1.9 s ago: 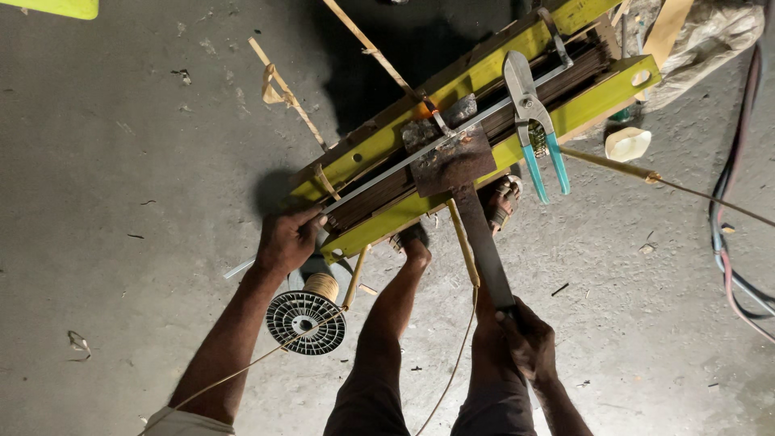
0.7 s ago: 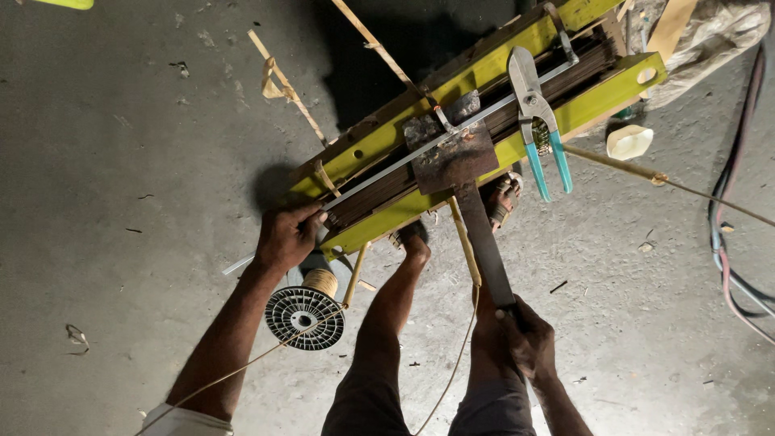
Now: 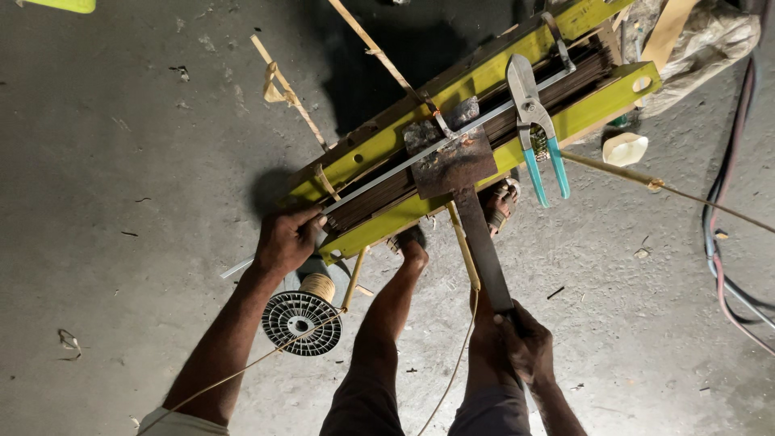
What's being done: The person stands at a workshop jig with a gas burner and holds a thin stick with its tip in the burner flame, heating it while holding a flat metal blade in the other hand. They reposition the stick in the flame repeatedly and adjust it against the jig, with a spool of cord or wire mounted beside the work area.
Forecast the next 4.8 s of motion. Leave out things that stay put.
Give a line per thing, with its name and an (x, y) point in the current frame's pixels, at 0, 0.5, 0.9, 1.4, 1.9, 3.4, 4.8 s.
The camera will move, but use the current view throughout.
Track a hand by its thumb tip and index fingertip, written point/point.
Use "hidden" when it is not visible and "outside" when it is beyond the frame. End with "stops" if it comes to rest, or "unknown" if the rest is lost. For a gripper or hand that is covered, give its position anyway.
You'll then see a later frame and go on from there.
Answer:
flat metal paddle with square plate: (469, 206) (469, 205) (468, 207) (468, 208) (469, 205) (459, 207) (576, 259)
left hand: (320, 219)/(322, 208) (322, 217)/(324, 206) (321, 219)/(322, 208) (320, 218)/(320, 208) (320, 218)/(321, 208) (314, 218)/(311, 208) (314, 217)/(301, 224)
right hand: (498, 318)/(507, 300) (499, 318)/(506, 301) (498, 319)/(506, 301) (498, 320)/(507, 301) (499, 319)/(507, 301) (495, 311)/(503, 292) (578, 399)/(586, 392)

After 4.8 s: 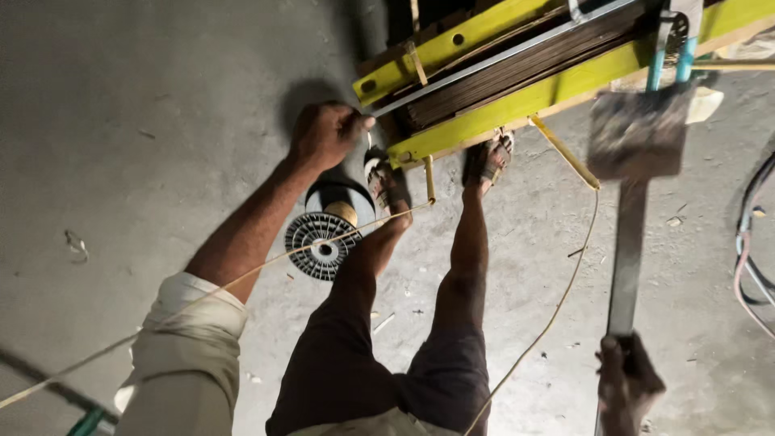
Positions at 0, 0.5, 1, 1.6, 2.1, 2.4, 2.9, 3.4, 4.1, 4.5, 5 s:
thin silver metal strip: (484, 64) (474, 67) (447, 75) (431, 84) (430, 86) (446, 80) (454, 81) (458, 80) (457, 80) (461, 78) (482, 68)
flat metal paddle with square plate: (632, 208) (536, 284) (500, 186) (509, 165) (508, 164) (510, 158) (489, 151) (492, 150) (494, 151) (490, 147) (485, 151)
left hand: (374, 122)/(356, 130) (367, 119)/(355, 121) (359, 121)/(348, 126) (360, 120)/(347, 125) (360, 123)/(349, 127) (362, 125)/(352, 130) (366, 127)/(354, 132) (362, 126)/(357, 130) (370, 123)/(366, 119) (371, 123)/(355, 139) (415, 93)/(390, 63)
right hand: (609, 342)/(614, 338) (539, 402)/(547, 392) (529, 299)/(539, 287) (560, 293)/(573, 277) (569, 282)/(574, 270) (559, 274)/(570, 259) (520, 250)/(531, 240) (510, 249)/(531, 236) (517, 250)/(526, 237) stops

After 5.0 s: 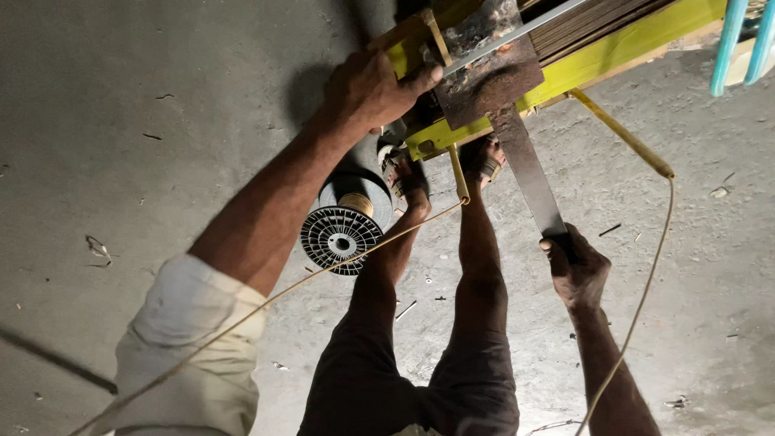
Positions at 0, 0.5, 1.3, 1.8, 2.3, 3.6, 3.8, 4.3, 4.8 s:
thin silver metal strip: (509, 38) (505, 36) (473, 52) (473, 54) (469, 59) (404, 90) stops
left hand: (432, 72)/(401, 40) (435, 71)/(397, 68) (352, 128)/(331, 138) (347, 126)/(338, 115) (345, 126)/(339, 118) (339, 124)/(333, 118) stops

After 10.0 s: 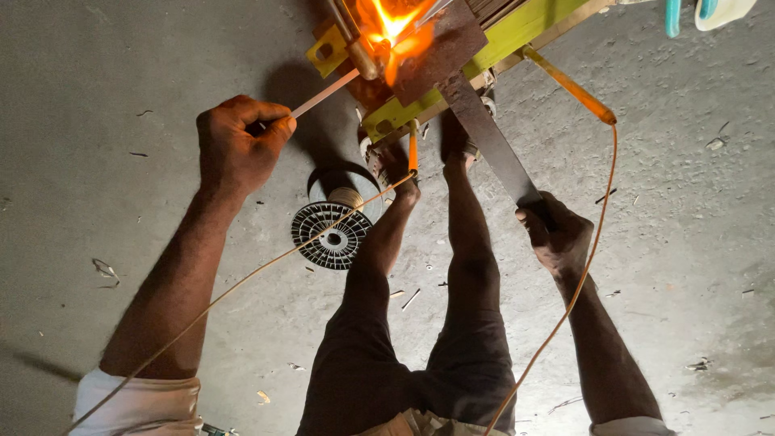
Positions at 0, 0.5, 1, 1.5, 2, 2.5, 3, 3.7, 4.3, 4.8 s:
thin silver metal strip: (352, 75) (353, 75) (343, 81) (345, 80) (346, 80) (349, 78) (345, 80) (344, 81) (337, 86) (343, 84)

